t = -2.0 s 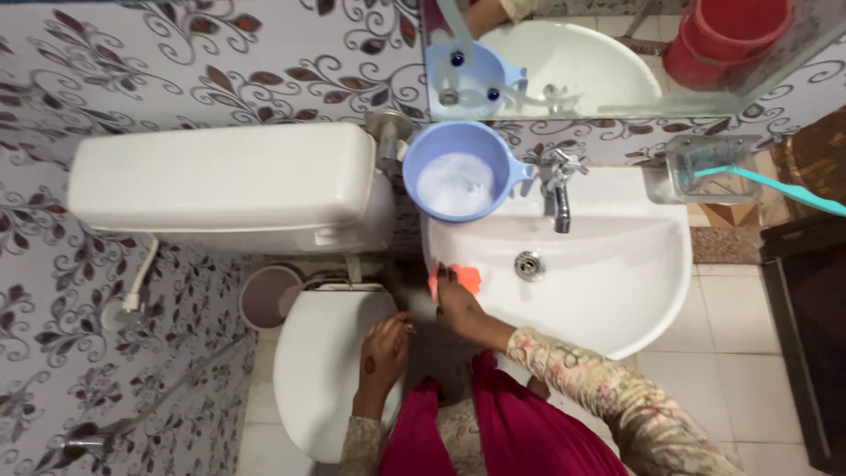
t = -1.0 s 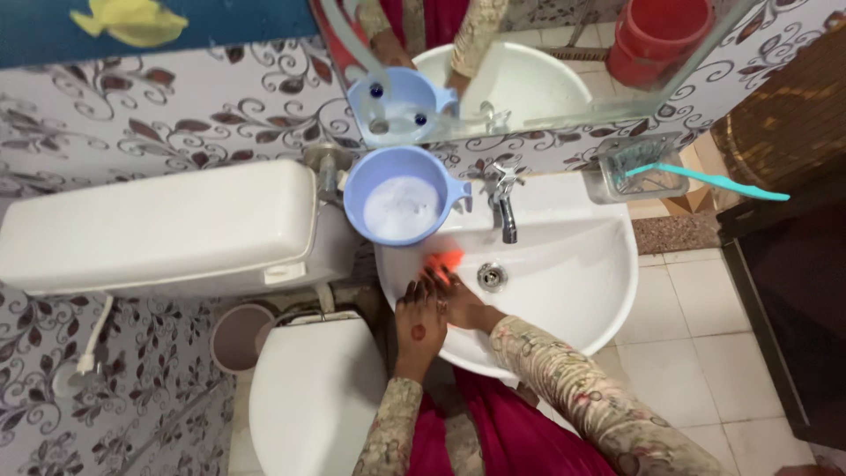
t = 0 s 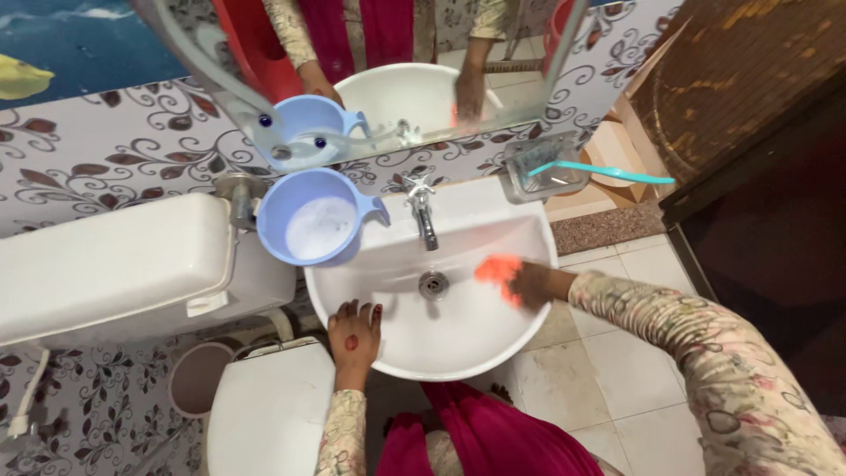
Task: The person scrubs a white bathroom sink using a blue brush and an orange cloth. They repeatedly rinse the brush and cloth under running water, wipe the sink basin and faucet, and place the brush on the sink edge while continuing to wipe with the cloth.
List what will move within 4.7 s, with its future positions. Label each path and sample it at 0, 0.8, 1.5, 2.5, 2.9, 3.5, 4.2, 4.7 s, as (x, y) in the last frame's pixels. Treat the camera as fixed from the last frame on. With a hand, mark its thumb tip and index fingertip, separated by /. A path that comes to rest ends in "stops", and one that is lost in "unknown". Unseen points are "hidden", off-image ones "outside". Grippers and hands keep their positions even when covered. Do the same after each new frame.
orange cloth: (500, 274) (468, 210) (499, 191) (492, 190) (544, 232) (488, 302) (419, 341) (429, 275)
left hand: (377, 310)/(369, 306) (462, 340)/(449, 331) (447, 310)/(441, 300) (445, 318)/(442, 309) (484, 307)/(480, 296) (511, 345)/(500, 322) (388, 332)/(384, 325) (366, 300)/(362, 306)
right hand: (509, 298)/(492, 289) (473, 241)/(479, 227) (494, 216)/(506, 190) (482, 205)/(491, 186) (531, 242)/(538, 220) (500, 308)/(502, 307) (429, 355)/(423, 344) (420, 286)/(425, 268)

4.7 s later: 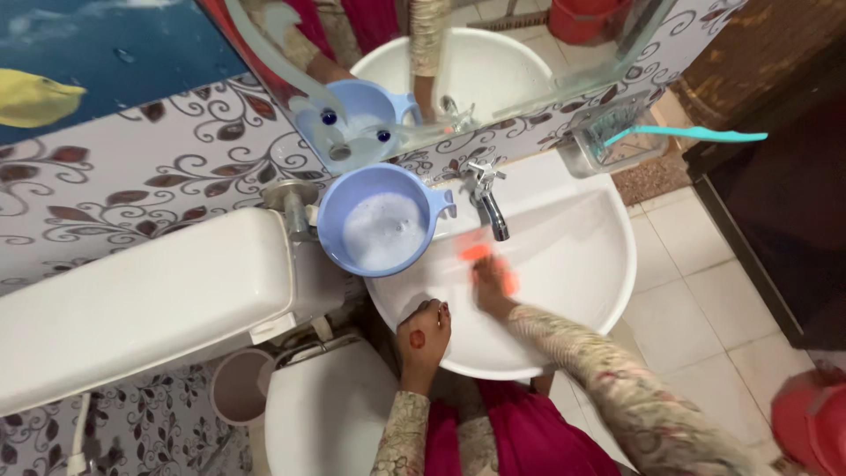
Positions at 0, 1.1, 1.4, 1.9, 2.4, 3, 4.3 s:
orange cloth: (485, 264) (545, 304) (484, 194) (486, 205) (494, 227) (495, 279) (481, 160)
right hand: (476, 277)/(479, 258) (539, 296)/(534, 304) (494, 201)/(504, 182) (479, 204)/(496, 194) (485, 231)/(502, 207) (493, 246)/(487, 256) (485, 139)/(482, 141)

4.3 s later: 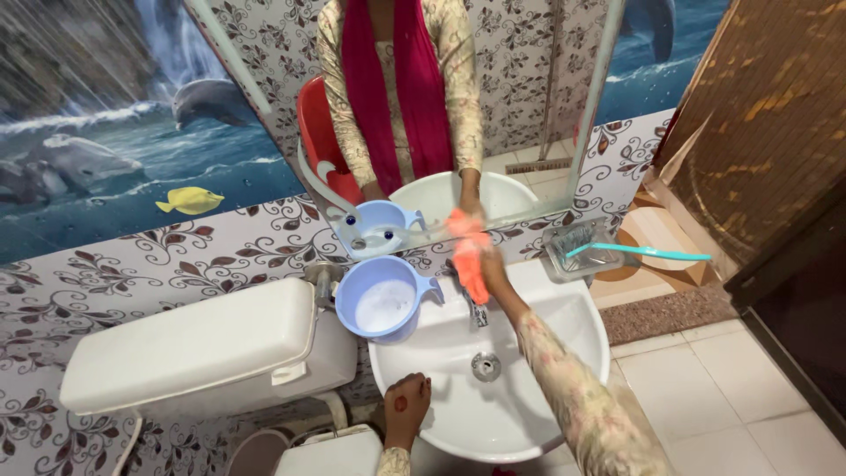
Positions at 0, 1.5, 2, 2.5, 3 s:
orange cloth: (469, 268) (544, 298) (556, 297) (581, 309) (566, 390)
left hand: (427, 382)/(419, 394) (428, 390)/(423, 392) (425, 391)/(421, 392) (482, 415)/(479, 419) (544, 436)/(539, 428)
right hand: (471, 252)/(472, 254) (529, 318)/(534, 287) (555, 321)/(552, 281) (576, 335)/(584, 297) (556, 421)/(559, 400)

